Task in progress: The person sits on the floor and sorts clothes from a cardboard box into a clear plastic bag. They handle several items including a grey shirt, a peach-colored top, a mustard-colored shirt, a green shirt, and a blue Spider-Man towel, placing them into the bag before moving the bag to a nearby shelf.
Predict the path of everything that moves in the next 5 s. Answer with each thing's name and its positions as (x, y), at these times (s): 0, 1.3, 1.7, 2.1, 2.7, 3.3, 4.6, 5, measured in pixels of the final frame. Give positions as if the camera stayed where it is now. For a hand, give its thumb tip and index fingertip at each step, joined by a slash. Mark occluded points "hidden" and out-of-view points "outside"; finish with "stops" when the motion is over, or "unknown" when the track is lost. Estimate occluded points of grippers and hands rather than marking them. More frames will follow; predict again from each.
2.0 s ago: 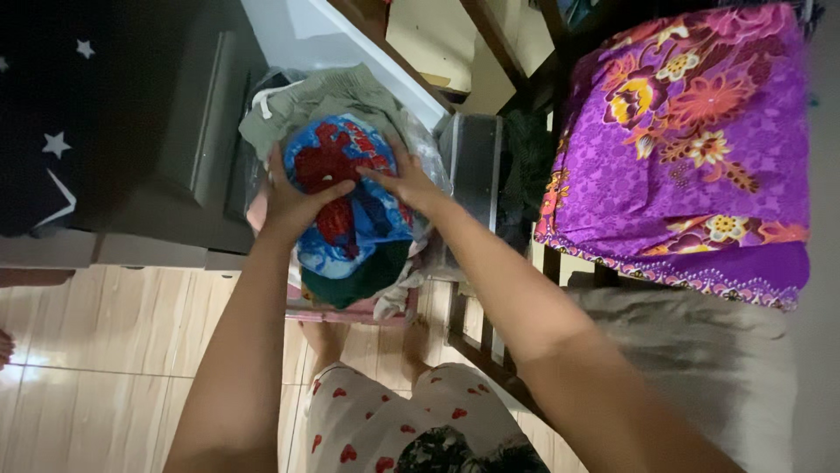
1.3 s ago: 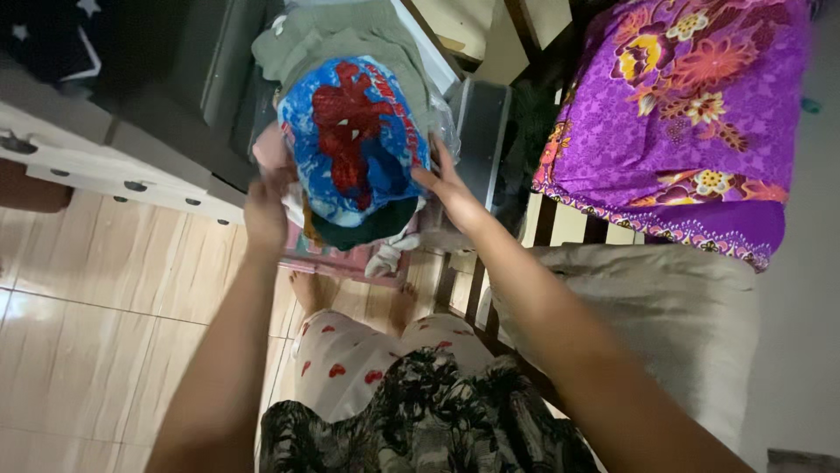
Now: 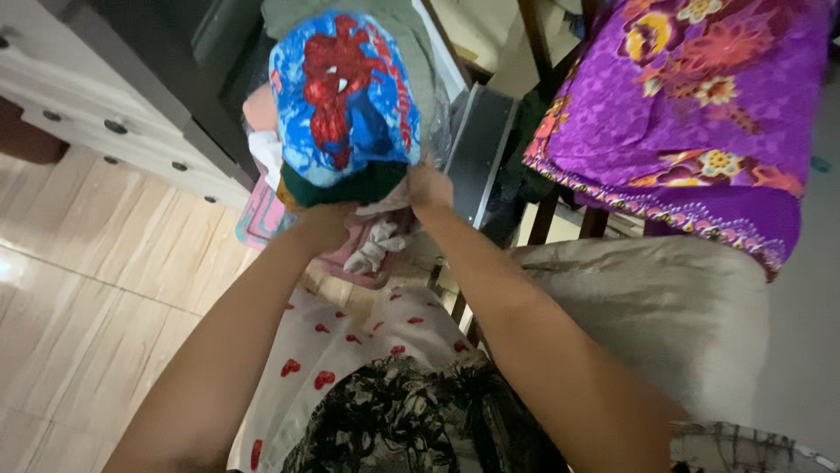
clear plastic bag of clothes: (348, 125) (352, 130) (343, 127) (341, 141) (325, 124) (312, 132) stops
left hand: (347, 228)/(358, 206) (306, 223)/(320, 215) (291, 230)/(303, 217) (271, 232)/(289, 219) (254, 213)/(273, 199) (211, 176)/(226, 178) (227, 107)/(224, 111) (227, 119)/(216, 113)
right hand: (411, 171)/(416, 163) (385, 208)/(395, 198) (319, 234)/(320, 213) (324, 236)/(320, 232) (299, 220)/(305, 220) (293, 212)/(303, 216) (292, 200)/(304, 210) (288, 206)/(301, 208)

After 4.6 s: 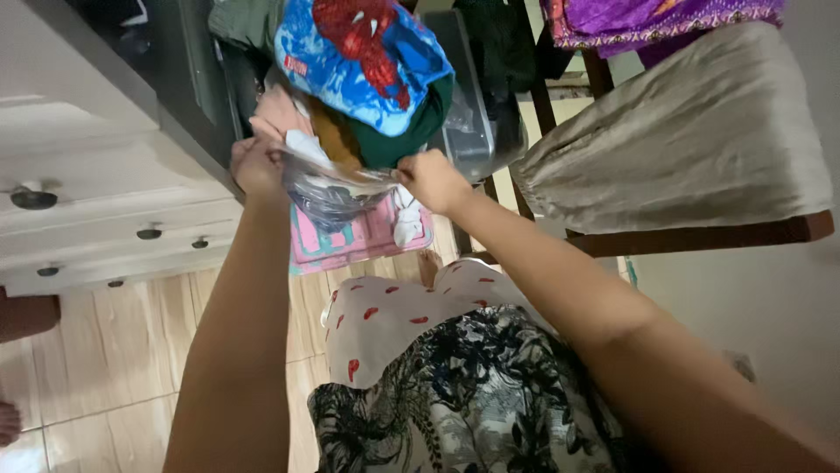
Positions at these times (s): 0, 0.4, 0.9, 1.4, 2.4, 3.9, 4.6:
clear plastic bag of clothes: (348, 125) (345, 122) (350, 126) (355, 120) (377, 83) (370, 38) (343, 93)
grey-green garment: (247, 20) (247, 20) (247, 20) (247, 20) (247, 20) (247, 20) outside
left hand: (264, 134)/(264, 139) (274, 143)/(262, 142) (259, 139)/(258, 143) (254, 116)/(261, 119) (464, 135)/(471, 75) (443, 18)/(434, 31) (408, 9)/outside
right hand: (396, 173)/(406, 178) (395, 179)/(404, 178) (396, 181)/(403, 180) (399, 176)/(407, 174) (473, 90)/(469, 97) (455, 80)/(456, 53) (423, 58)/(426, 50)

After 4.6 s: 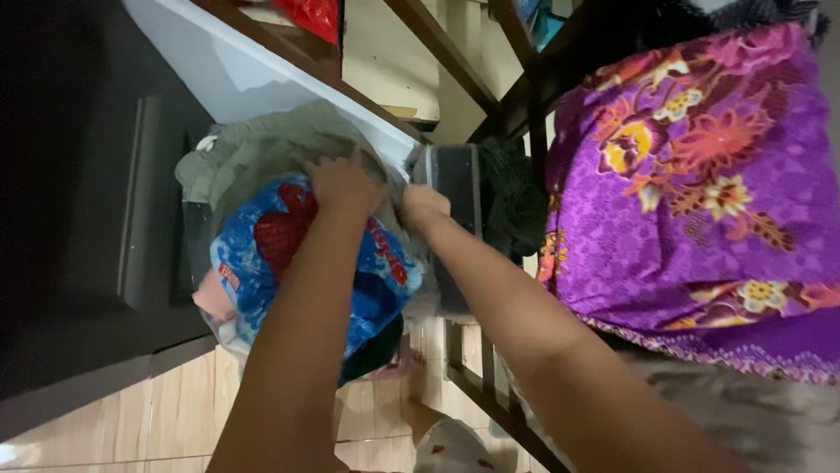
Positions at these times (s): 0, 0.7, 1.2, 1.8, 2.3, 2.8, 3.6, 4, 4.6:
grey-green garment: (282, 147) (272, 161) (272, 171) (274, 177) (254, 180) (240, 194) (248, 193) stops
left hand: (386, 186)/(354, 146) (348, 167)/(340, 104) (365, 150)/(346, 142) (364, 155)/(343, 154) (330, 152)/(308, 132) (298, 138)/(263, 133) (288, 135)/(277, 116) (267, 123)/(264, 137) (301, 145)/(263, 122)
right hand: (407, 214)/(413, 200) (400, 187)/(398, 177) (403, 171)/(398, 168) (382, 144)/(363, 115) (380, 137)/(358, 112) (351, 139)/(325, 99) (340, 116)/(329, 90) (311, 116)/(305, 106) (311, 96)/(301, 82)

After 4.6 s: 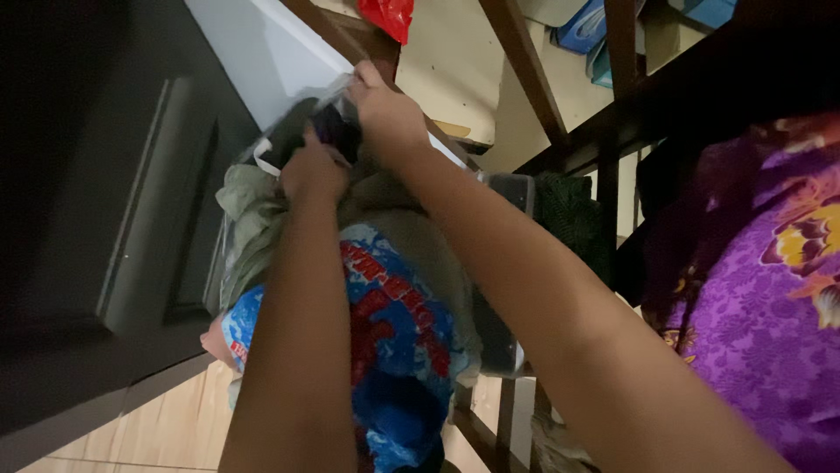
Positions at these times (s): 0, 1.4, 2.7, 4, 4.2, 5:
clear plastic bag of clothes: (348, 276) (348, 262) (351, 275) (352, 276) (355, 277) (348, 259)
grey-green garment: (273, 213) (273, 216) (357, 201) stops
rolled red and blue cloth: hidden hidden (343, 101) (335, 135) (337, 109) (370, 155)
small dark grey cloth: hidden hidden hidden (310, 89) (331, 71) hidden
left hand: (342, 162)/(302, 130) (344, 156)/(305, 136) (344, 157)/(322, 145) (314, 127)/(322, 121) (306, 129)/(320, 126) (350, 134)/(336, 149)
right hand: (363, 109)/(353, 92) (299, 77)/(294, 84) (338, 57)/(362, 81) (347, 117)/(344, 95) (364, 85)/(366, 69) (378, 91)/(386, 99)

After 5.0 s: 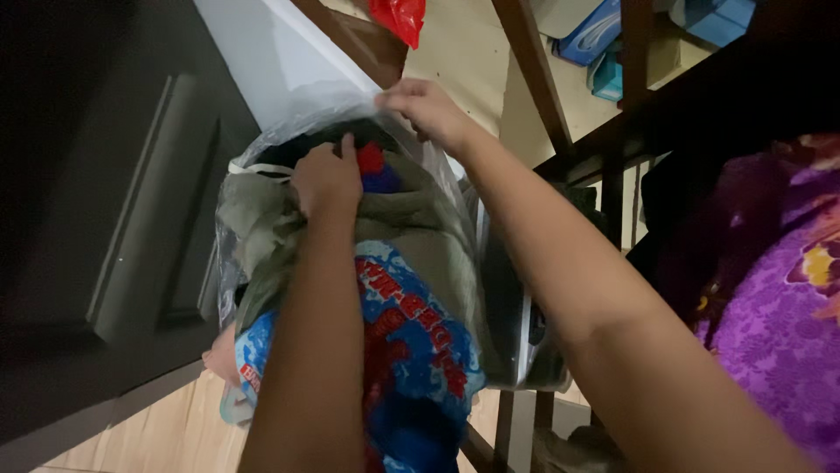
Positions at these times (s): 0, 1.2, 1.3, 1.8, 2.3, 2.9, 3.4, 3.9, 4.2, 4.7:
clear plastic bag of clothes: (348, 269) (357, 309) (358, 318) (359, 312) (352, 310) (352, 310) (363, 311) (357, 315) (364, 330) (359, 332)
rolled red and blue cloth: (374, 168) (346, 161) stops
left hand: (351, 144)/(336, 159) (232, 191)/(210, 155) (222, 215)/(211, 170) (245, 253)/(230, 238) (233, 280)/(233, 277) (226, 300)/(237, 276) (261, 257)/(244, 251) (230, 245)/(220, 219) (236, 265)/(230, 227) (228, 375)/(226, 348)
right hand: (380, 103)/(387, 110) (462, 183)/(437, 172) (470, 206)/(441, 173) (487, 274)/(482, 260) (489, 276)/(478, 262) (481, 259)/(483, 232) (479, 273)/(467, 237) (496, 274)/(480, 226) (509, 294)/(478, 221) (488, 343)/(533, 307)

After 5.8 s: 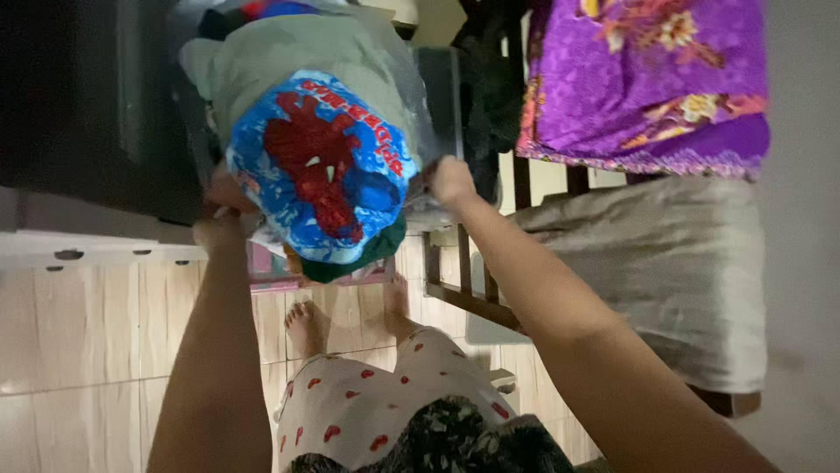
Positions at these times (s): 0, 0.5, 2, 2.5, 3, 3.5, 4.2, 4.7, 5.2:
clear plastic bag of clothes: (308, 138) (307, 156) (317, 155) (323, 159) (329, 158) (350, 153) (350, 160) (339, 165) (328, 168)
left hand: (241, 205)/(231, 199) (278, 248)/(277, 252) (296, 260)/(300, 243) (307, 256)/(300, 236) (326, 250)/(307, 253) (328, 242)/(312, 242) (310, 249)/(320, 256) (302, 255)/(299, 241) (281, 254)/(279, 245)
right hand: (426, 176)/(428, 174) (417, 219)/(421, 217) (428, 193)/(429, 192) (427, 196)/(427, 196) (428, 203)/(427, 202) (421, 259)/(412, 241) (365, 266)/(359, 256) (360, 259)/(369, 258) (361, 271)/(362, 261)

